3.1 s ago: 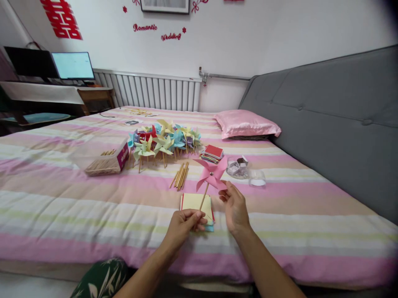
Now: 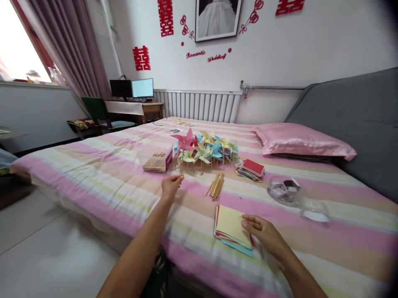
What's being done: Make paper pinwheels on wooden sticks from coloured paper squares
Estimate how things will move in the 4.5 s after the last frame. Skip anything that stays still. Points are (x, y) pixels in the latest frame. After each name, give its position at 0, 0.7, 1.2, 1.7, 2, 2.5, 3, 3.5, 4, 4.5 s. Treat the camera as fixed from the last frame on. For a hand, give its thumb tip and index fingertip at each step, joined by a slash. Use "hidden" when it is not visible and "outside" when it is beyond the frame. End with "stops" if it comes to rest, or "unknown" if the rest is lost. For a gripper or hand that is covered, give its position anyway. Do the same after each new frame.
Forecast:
pink paper pinwheel on a wooden stick: (184, 143) (177, 139) (183, 137) (190, 138) (199, 143) (196, 143) (198, 143) (203, 145) stops
left hand: (185, 176)/(183, 177) (177, 166)/(177, 164) (182, 165)/(182, 163) (192, 175)/(192, 175) (197, 182)/(198, 182) (192, 182)/(194, 181) (192, 182)/(194, 181) (194, 183)/(196, 182) stops
right hand: (242, 222)/(242, 217) (240, 221)/(240, 218) (241, 221)/(239, 218) (238, 199)/(238, 195) (208, 148)/(213, 142) (195, 143)/(196, 141) (197, 142)/(199, 142) (197, 135)/(208, 120) (198, 136)/(206, 126) (200, 134)/(209, 125)

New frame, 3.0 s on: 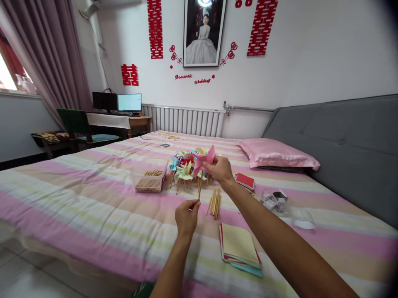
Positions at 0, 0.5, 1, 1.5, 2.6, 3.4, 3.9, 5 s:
pink paper pinwheel on a wooden stick: (203, 162) (209, 165) (213, 168) (211, 167) (209, 163) (192, 161) (192, 162) hidden
left hand: (199, 202)/(200, 201) (200, 204)/(201, 202) (202, 205)/(204, 204) (202, 204)/(204, 203) (202, 204)/(203, 203) (191, 199)/(191, 197) (192, 198)/(191, 197) unknown
right hand: (203, 163)/(204, 162) (206, 157)/(213, 142) (208, 158)/(212, 148) (209, 156)/(214, 147) (202, 167)/(208, 161) (217, 176)/(223, 171) (270, 230)/(272, 227) (276, 229)/(271, 226)

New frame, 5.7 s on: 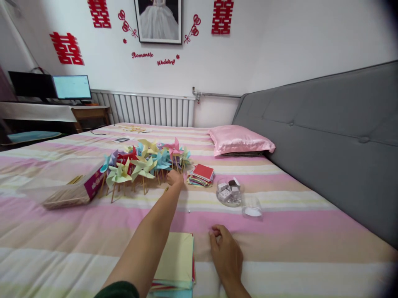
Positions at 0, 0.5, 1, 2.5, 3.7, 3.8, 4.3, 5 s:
pale yellow paper square: (175, 257) (175, 257) (175, 257) (178, 252) (178, 247) (178, 245) (192, 228) (166, 257)
right hand: (216, 233)/(213, 230) (215, 234)/(213, 232) (214, 242)/(214, 238) (178, 286)/(175, 269) (181, 271)/(175, 268) (183, 267)/(177, 267) (195, 242)/(194, 239) (180, 268)/(176, 276)

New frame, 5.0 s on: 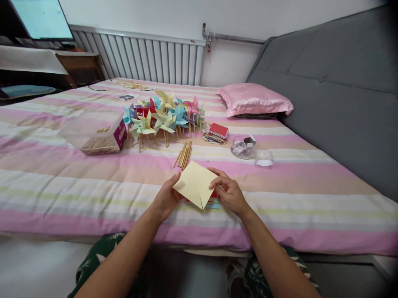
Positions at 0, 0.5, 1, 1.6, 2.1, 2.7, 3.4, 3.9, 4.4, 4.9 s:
pale yellow paper square: (196, 184) (196, 190) (197, 173) (203, 119) (200, 127) (206, 130) (204, 130) (203, 131) (203, 131) (202, 126)
left hand: (179, 170)/(192, 173) (194, 185)/(195, 186) (196, 169)/(196, 169) (201, 121)/(200, 123) (200, 127)/(200, 129) (205, 131)/(206, 132) (205, 132)/(206, 130) (207, 132)/(205, 130) (206, 133)/(206, 132) (204, 129)/(205, 130)
right hand: (213, 185)/(210, 189) (210, 191)/(207, 194) (209, 179)/(205, 178) (210, 130)/(205, 129) (209, 138)/(208, 138) (210, 131)/(210, 134) (208, 133)/(210, 136) (207, 134)/(209, 137) (206, 132)/(209, 135) (207, 129)/(211, 116)

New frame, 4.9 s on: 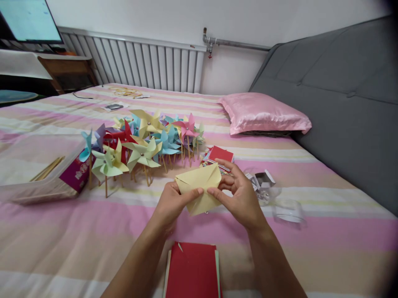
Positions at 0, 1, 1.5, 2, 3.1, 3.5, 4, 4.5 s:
pale yellow paper square: (201, 189) (181, 179) (189, 181) (190, 178) (196, 178) (194, 180) (200, 182) (204, 198)
left hand: (205, 189)/(206, 184) (183, 177)/(183, 167) (191, 181)/(191, 170) (193, 181)/(193, 176) (200, 185)/(200, 182) (198, 183)/(197, 176) (205, 187)/(202, 175) (203, 193)/(209, 193)
right hand: (209, 189)/(216, 161) (202, 206)/(189, 197) (196, 201)/(193, 197) (200, 188)/(198, 193) (204, 184)/(204, 192) (201, 188)/(215, 184) (207, 183)/(221, 164) (211, 193)/(211, 169)

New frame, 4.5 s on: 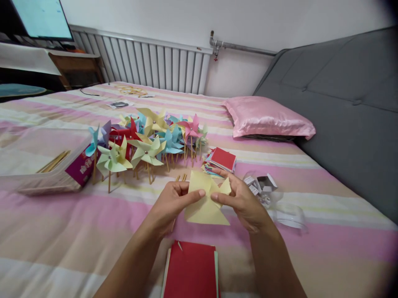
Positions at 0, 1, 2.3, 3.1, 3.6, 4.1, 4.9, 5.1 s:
pale yellow paper square: (206, 197) (203, 193) (192, 182) (197, 180) (199, 180) (201, 180) (200, 182) (204, 183)
left hand: (207, 192)/(212, 192) (204, 190)/(206, 184) (193, 181)/(193, 175) (198, 182)/(198, 180) (200, 184)/(200, 183) (201, 185)/(201, 184) (201, 181)/(200, 175) (206, 184)/(204, 176)
right hand: (214, 193)/(214, 169) (214, 184)/(219, 166) (196, 203)/(195, 200) (205, 186)/(205, 189) (206, 183)/(207, 188) (206, 184)/(207, 189) (204, 186)/(203, 180) (207, 184)/(204, 181)

